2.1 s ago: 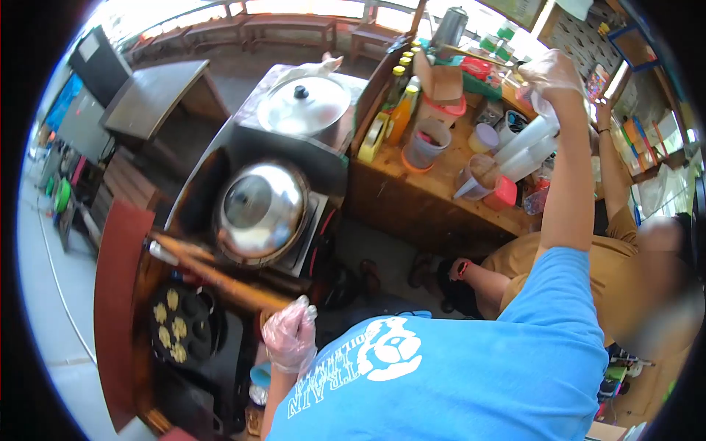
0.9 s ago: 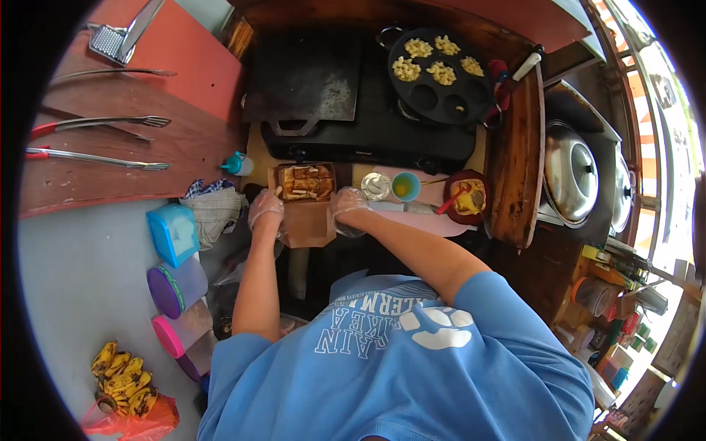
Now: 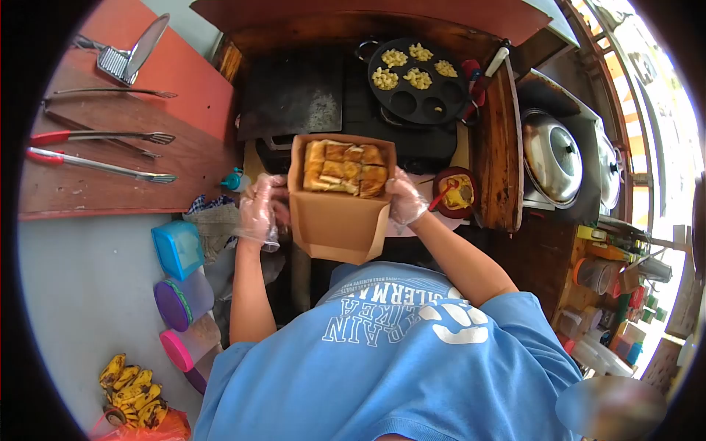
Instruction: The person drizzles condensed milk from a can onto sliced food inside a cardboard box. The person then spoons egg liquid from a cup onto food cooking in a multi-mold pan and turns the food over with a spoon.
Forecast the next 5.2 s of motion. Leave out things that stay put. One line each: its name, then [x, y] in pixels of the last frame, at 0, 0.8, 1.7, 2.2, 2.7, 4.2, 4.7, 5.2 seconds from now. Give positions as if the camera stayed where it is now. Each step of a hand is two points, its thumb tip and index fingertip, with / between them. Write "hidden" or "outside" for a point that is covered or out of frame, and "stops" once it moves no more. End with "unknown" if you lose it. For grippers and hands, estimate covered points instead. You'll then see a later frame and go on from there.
cardboard box of sliced toast: [342, 193] [486, 214] [516, 236] [506, 189] [557, 186] [578, 200] [566, 191] [572, 197]
condensed milk can: [367, 190] [367, 190] [351, 190] [630, 194] [659, 208] [687, 254] [682, 258] [675, 271]
left hand: [264, 178]/[283, 186] [272, 207]/[272, 207] [370, 202]/[355, 181] [624, 174]/[657, 197] [658, 191]/[676, 216] unknown
right hand: [388, 188]/[369, 156] [529, 242]/[521, 218] [563, 276]/[560, 243] [569, 227]/[569, 210] [609, 254]/[616, 225] [620, 274]/[627, 252] [613, 271]/[617, 229] [616, 276]/[625, 243]

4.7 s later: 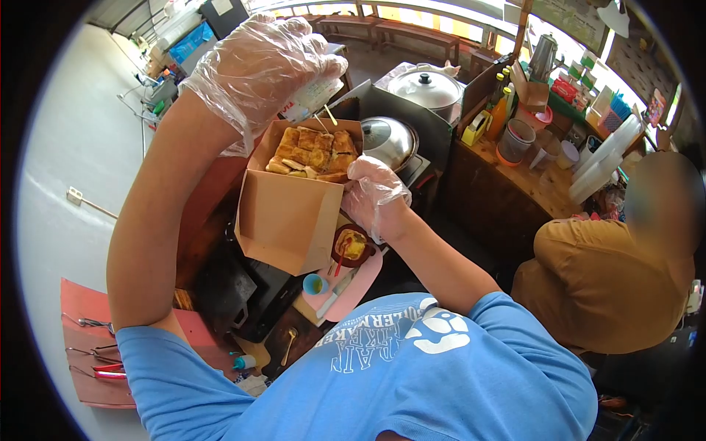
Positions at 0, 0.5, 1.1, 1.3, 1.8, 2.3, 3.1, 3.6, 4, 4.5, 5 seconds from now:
cardboard box of sliced toast: [298, 190] [290, 191] [282, 196] [283, 195] [298, 188] [318, 176] [335, 167] [336, 171] [333, 168] [327, 169] [324, 173]
condensed milk can: [309, 93] [310, 108] [301, 130] [300, 131] [301, 115] [311, 115] [301, 93] [299, 101] [288, 89] [282, 86] [317, 69]
left hand: [290, 80]/[332, 62] [287, 98]/[327, 77] [266, 124]/[310, 99] [266, 125]/[311, 97] [278, 103]/[316, 82] [290, 105]/[332, 85] [293, 92]/[330, 67] [285, 93]/[320, 71] [272, 87]/[307, 67] [267, 81]/[300, 56] [300, 51]/[344, 33]
right hand: [349, 169]/[326, 154] [340, 172]/[322, 155] [333, 173]/[312, 157] [335, 174]/[313, 155] [349, 167]/[325, 149] [374, 156]/[343, 136] [390, 153]/[382, 145] [392, 155]/[358, 139] [392, 154]/[357, 135] [382, 154]/[353, 138] [377, 153]/[350, 138]

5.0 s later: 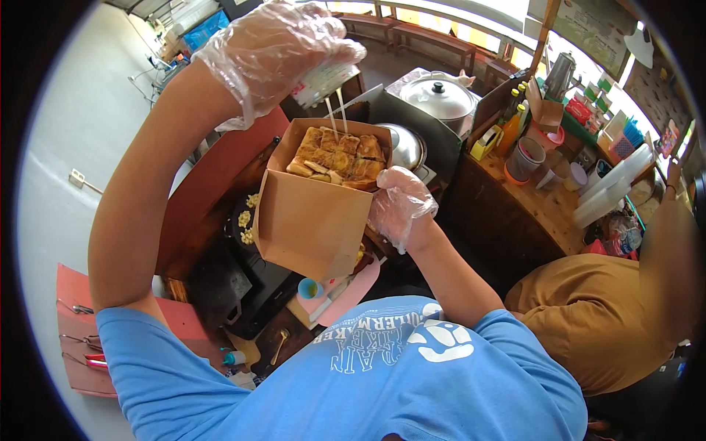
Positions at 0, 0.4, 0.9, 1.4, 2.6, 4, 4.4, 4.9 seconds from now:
cardboard box of sliced toast: [322, 192] [320, 195] [321, 193] [327, 188] [324, 201] [283, 220] [260, 239] [259, 236]
condensed milk can: [322, 78] [336, 109] [336, 132] [273, 121] [321, 87] [223, 158] [226, 198] [199, 185]
left hand: [303, 59]/[353, 41] [337, 86]/[370, 70] [331, 112]/[370, 94] [256, 108]/[298, 87] [317, 75]/[362, 51] [213, 141]/[237, 121] [212, 180]/[235, 163] [189, 167]/[207, 154]
right hand: [380, 176]/[353, 155] [384, 180]/[351, 152] [383, 178]/[356, 154] [389, 180]/[360, 153] [388, 182]/[355, 163] [335, 208]/[312, 186] [304, 219]/[283, 199] [303, 217]/[283, 199]

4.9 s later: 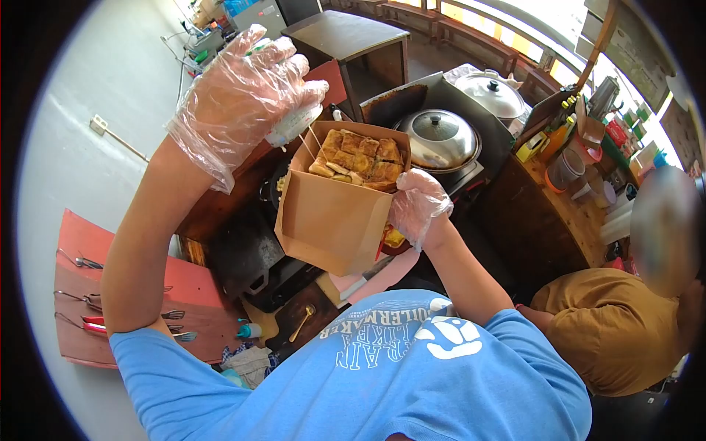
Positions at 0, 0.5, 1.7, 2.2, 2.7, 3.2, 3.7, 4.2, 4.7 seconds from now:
cardboard box of sliced toast: [342, 193] [360, 187] [518, 186] [531, 190] [566, 190] [589, 218] hidden hidden hidden
condensed milk can: [290, 119] [301, 67] [539, 123] [527, 126] [307, 243] [316, 290] [319, 280] stops
blue plastic cup: [346, 265] [346, 265] [346, 265] [346, 265] [346, 265] [346, 265] [346, 265] [348, 264] [346, 293]
gold metal spoon: [302, 323] [302, 323] [302, 323] [302, 323] [302, 323] [302, 323] [295, 327] [295, 319] [295, 309]
left hand: [283, 95]/[312, 86] [290, 41]/[337, 27] [539, 143]/[544, 115] [533, 149]/[533, 119] [327, 257]/[296, 225] [332, 289]/[307, 282] [312, 311]/[300, 302] [301, 331]/[298, 329] [293, 323]/[293, 321]
right hand: [402, 179]/[373, 158] [417, 176]/[387, 157] [550, 208]/[537, 185] [560, 214]/[551, 192] [593, 227]/[589, 207] [568, 218]/[561, 205] [373, 294]/[369, 278] [344, 277]/[346, 251] [353, 309]/[338, 288]

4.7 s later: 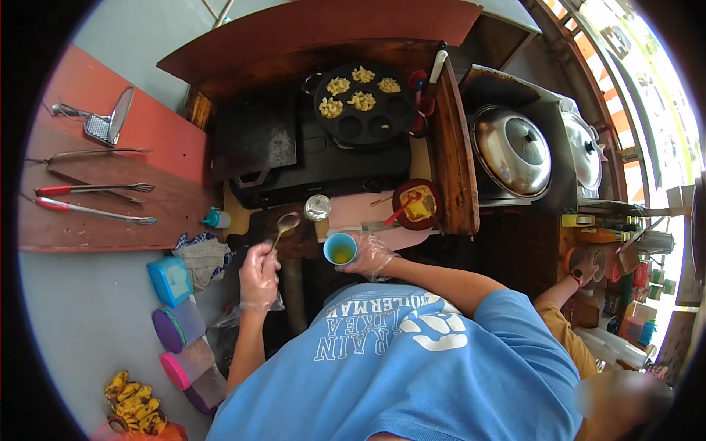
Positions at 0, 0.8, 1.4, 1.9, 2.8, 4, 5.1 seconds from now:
blue plastic cup: [341, 249] [422, 184] [456, 183] [457, 185] [460, 187] [460, 188] [404, 129]
gold metal spoon: [279, 235] [329, 95] [337, 80] [330, 82] hidden hidden [389, 132]
left hand: [271, 255]/[272, 251] [315, 102]/[317, 101] [323, 89]/[325, 90] [315, 87]/[319, 87] [336, 81]/[336, 85] [348, 98]/[347, 100] [371, 128]/[375, 126]
right hand: [340, 269]/[336, 238] [415, 202]/[421, 179] [440, 195]/[458, 168] [442, 198]/[460, 169] [443, 199]/[462, 170] [448, 202]/[461, 173] [396, 146]/[410, 119]

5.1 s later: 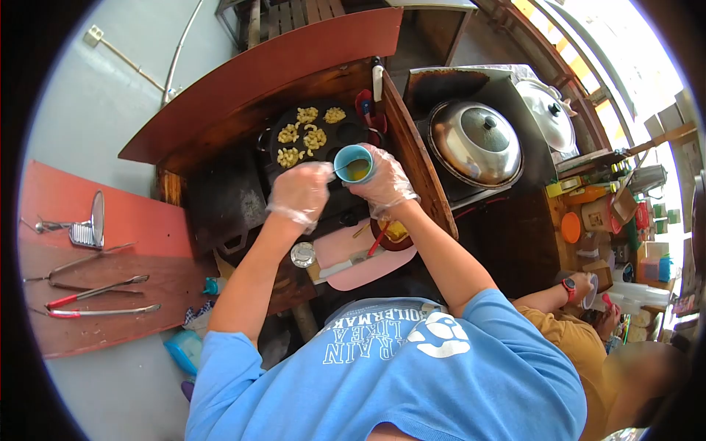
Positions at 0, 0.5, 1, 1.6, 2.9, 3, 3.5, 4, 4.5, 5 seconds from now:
blue plastic cup: [354, 164] [344, 140] [339, 127] [339, 123] [348, 122] [350, 123] [355, 125] stops
left hand: [320, 176]/[324, 172] [321, 143]/[323, 140] [318, 140]/[318, 132] [313, 140]/[313, 129] [330, 131]/[329, 128] [330, 131]/[326, 126] [333, 154]/[334, 139] [336, 158]/[335, 144] [328, 160]/[332, 144] [333, 149]/[334, 141]
right hand: [350, 184]/[357, 152] [341, 160]/[342, 129] [334, 147]/[337, 118] [336, 142]/[340, 116] [346, 142]/[350, 114] [347, 144]/[351, 115] [351, 146]/[353, 120] stops

